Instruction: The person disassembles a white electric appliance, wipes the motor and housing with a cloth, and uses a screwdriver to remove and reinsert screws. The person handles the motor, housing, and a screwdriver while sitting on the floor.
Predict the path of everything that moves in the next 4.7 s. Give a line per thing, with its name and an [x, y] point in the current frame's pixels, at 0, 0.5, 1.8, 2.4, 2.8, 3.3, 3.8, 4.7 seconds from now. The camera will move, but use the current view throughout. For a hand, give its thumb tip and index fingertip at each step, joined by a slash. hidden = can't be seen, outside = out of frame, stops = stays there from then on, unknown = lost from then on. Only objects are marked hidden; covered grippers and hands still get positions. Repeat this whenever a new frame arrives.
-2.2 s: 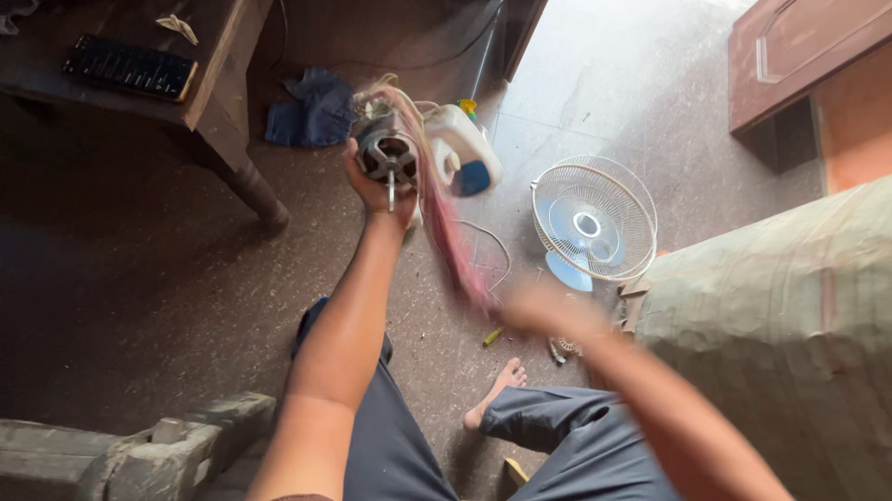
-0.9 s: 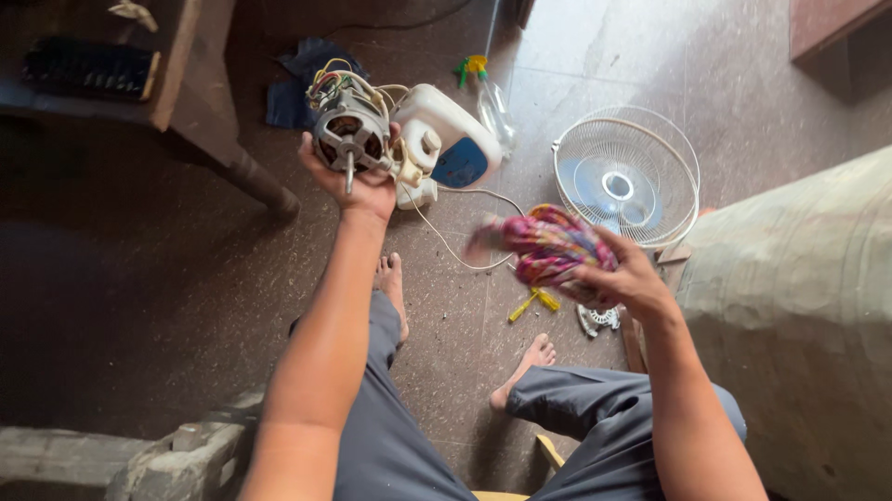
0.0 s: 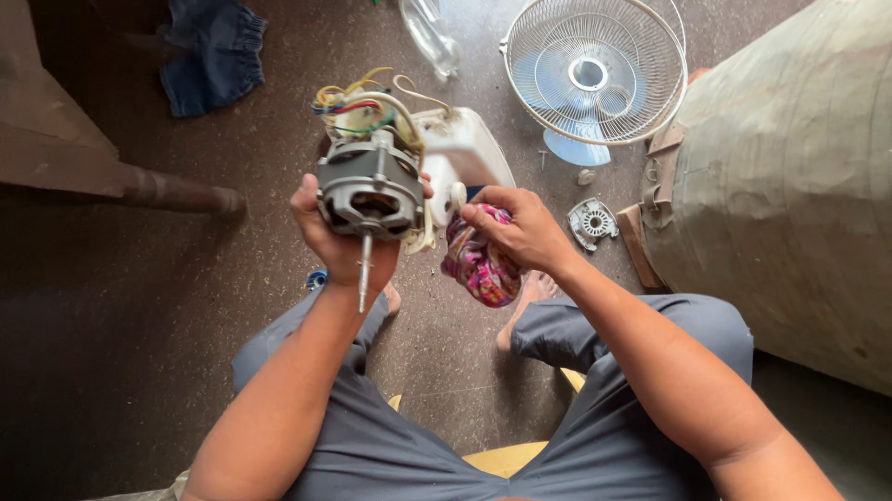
grey fan motor with wires: [369, 181] [395, 191] [402, 187] [413, 191] [394, 195] [393, 246] [361, 207] [402, 191]
white fan base housing: [463, 156] [471, 170] [462, 186] [465, 185] [473, 181] [494, 191] [463, 183] [477, 180]
pink patterned cloth: [481, 257] [479, 266] [481, 285] [459, 282] [501, 268] [531, 279] [518, 274] [469, 283]
left hand: [303, 179]/[384, 148] [335, 178]/[412, 163] [351, 174]/[412, 159] [362, 175]/[412, 165] [342, 177]/[417, 168] [323, 224]/[403, 215] [284, 188]/[377, 154] [346, 176]/[409, 164]
right hand: [466, 211]/[476, 216] [459, 219]/[474, 214] [457, 219]/[475, 228] [464, 216]/[473, 223] [483, 219]/[492, 207] [499, 262]/[489, 182] [476, 232]/[488, 190] [455, 223]/[464, 230]

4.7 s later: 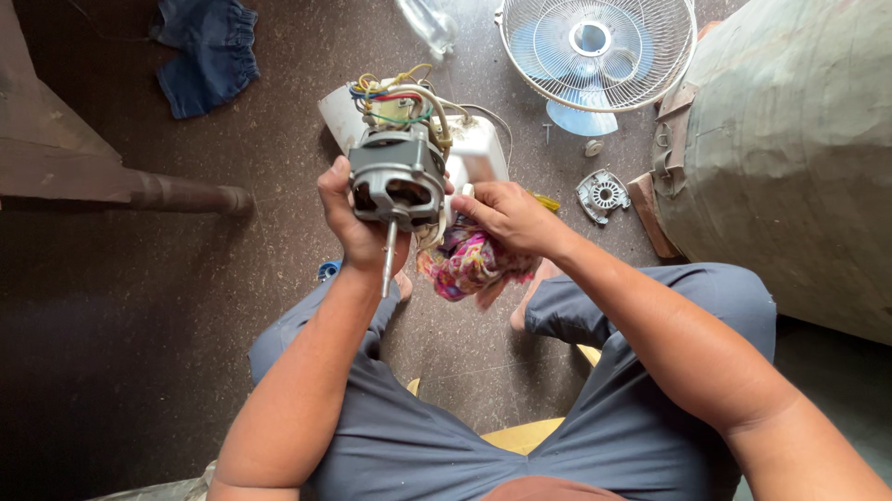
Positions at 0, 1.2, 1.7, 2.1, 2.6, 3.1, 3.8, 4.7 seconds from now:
grey fan motor with wires: [396, 173] [387, 169] [384, 173] [366, 183] [381, 206] [408, 214] [408, 188] [414, 184]
white fan base housing: [474, 156] [462, 158] [464, 163] [473, 155] [490, 125] [497, 72] stops
pink patterned cloth: [474, 263] [470, 258] [507, 233] [511, 253] [520, 235] [528, 183] [496, 218] [499, 220]
left hand: [337, 161]/[402, 145] [325, 155]/[398, 134] [324, 156]/[401, 137] [296, 177]/[392, 144] [317, 228]/[388, 184] [416, 261]/[420, 180] [420, 224]/[413, 154] [420, 210]/[416, 142]
right hand: [455, 202]/[465, 209] [452, 207]/[470, 195] [480, 201]/[497, 137] [481, 199]/[488, 173] [498, 161]/[503, 137] [530, 125]/[553, 108] [491, 152]/[492, 151] [494, 142]/[501, 153]

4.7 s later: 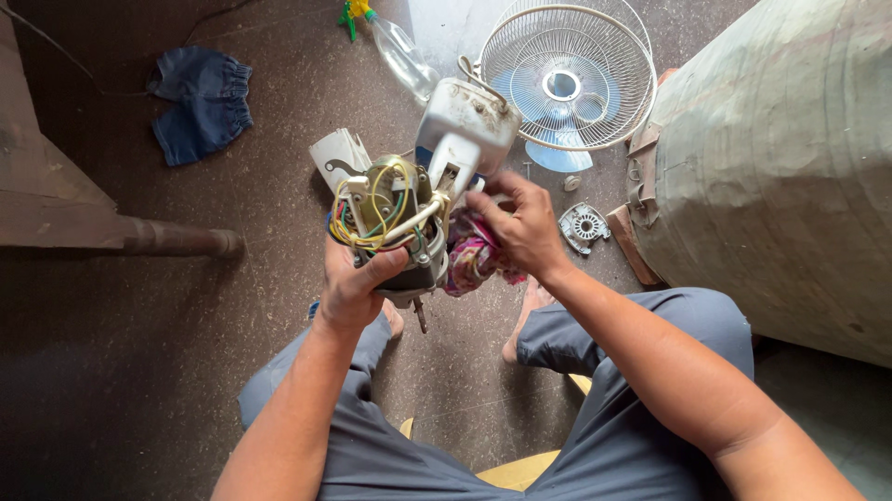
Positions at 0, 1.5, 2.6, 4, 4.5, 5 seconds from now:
grey fan motor with wires: [392, 230] [378, 241] [349, 258] [499, 328] [494, 336] [509, 363]
white fan base housing: [468, 125] [479, 159] [481, 186] [430, 181] [438, 189] [400, 230]
pink patterned cloth: [477, 257] [505, 246] [530, 278] [435, 267] [444, 299] [451, 344]
left hand: [397, 255]/[393, 191] [375, 268]/[388, 192] [352, 276]/[352, 229] [470, 358]/[465, 304] [388, 319]/[391, 284] [375, 253]/[455, 239]
right hand: [468, 186]/[476, 194] [490, 182]/[504, 182] [489, 220]/[500, 188] [464, 261]/[448, 243] [470, 293]/[451, 254] [470, 303]/[443, 289]

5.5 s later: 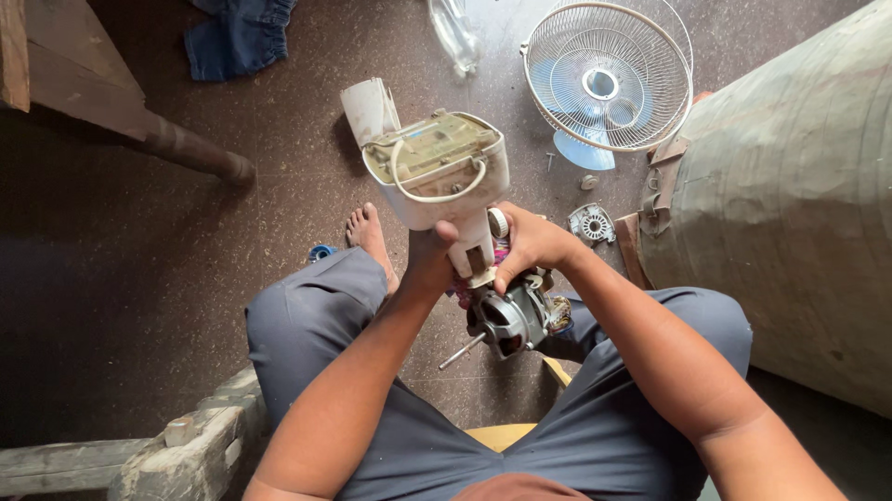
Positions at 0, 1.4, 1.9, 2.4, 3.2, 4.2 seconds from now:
grey fan motor with wires: [513, 317] [430, 303] [453, 307] [475, 292] [507, 279] [502, 269]
white fan base housing: [439, 174] [289, 165] [305, 162] [337, 164] [346, 163] [332, 137]
pink patterned cloth: [491, 264] [483, 257] [484, 227] stops
left hand: [444, 236]/[474, 203] [216, 250]/[340, 195] [240, 225]/[365, 186] [333, 165]/[380, 159] [358, 178]/[396, 163] [257, 202]/[375, 155]
right hand: [495, 293]/[461, 239] [484, 255]/[470, 215] [473, 306]/[433, 270] [490, 256]/[452, 276] [512, 251]/[464, 258] [511, 255]/[492, 223]

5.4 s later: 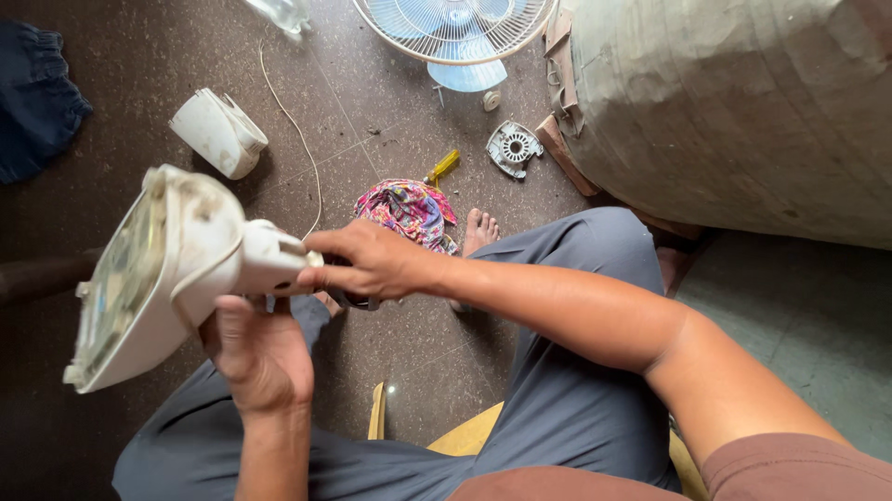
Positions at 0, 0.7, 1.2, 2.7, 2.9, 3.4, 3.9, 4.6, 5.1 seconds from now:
grey fan motor with wires: [360, 289] [329, 248] [392, 239] [416, 174] stops
white fan base housing: [167, 271] [176, 303] [286, 207] [358, 141] stops
yellow-handled screwdriver: [443, 166] [443, 166] [443, 166] [439, 149] [458, 159] [318, 252] [383, 201] [420, 249] [412, 243]
left hand: [228, 309]/[212, 248] [260, 254]/[273, 214] [318, 186]/[339, 185] [373, 222]/[377, 228] [373, 223]/[371, 232] [251, 189]/[280, 186] [342, 85]/[361, 76] [222, 285]/[220, 283] [245, 285]/[239, 282]
right hand: [304, 284]/[302, 263] [322, 189]/[317, 190] [380, 210]/[384, 233] [445, 161]/[450, 147] [449, 162]/[456, 153] [325, 242]/[335, 259] [375, 208]/[388, 236] [434, 231]/[438, 242] [425, 226]/[430, 239]

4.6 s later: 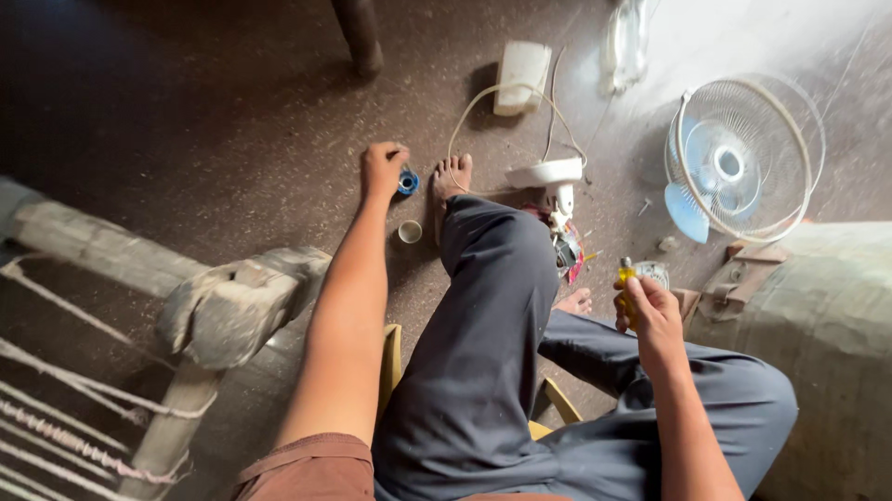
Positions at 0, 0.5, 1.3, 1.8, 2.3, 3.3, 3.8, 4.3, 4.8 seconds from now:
yellow-handled screwdriver: [626, 283] [624, 288] [618, 281] hidden hidden [607, 273] [599, 280] [597, 281] [591, 205]
left hand: [405, 151]/[404, 149] [401, 167]/[399, 160] [401, 170]/[406, 170] [393, 173]/[391, 165] [412, 167]/[404, 164] [393, 177]/[392, 179] [394, 184]/[395, 186] [397, 162]/[394, 157] [574, 18]/[576, 19]
right hand: [631, 282]/[617, 290] [627, 273]/[613, 282] [614, 264]/[601, 275] [610, 262]/[595, 273] [610, 268]/[594, 275] [600, 267]/[588, 280] [599, 269]/[588, 282] [596, 272]/[586, 285] [607, 205]/[590, 212]

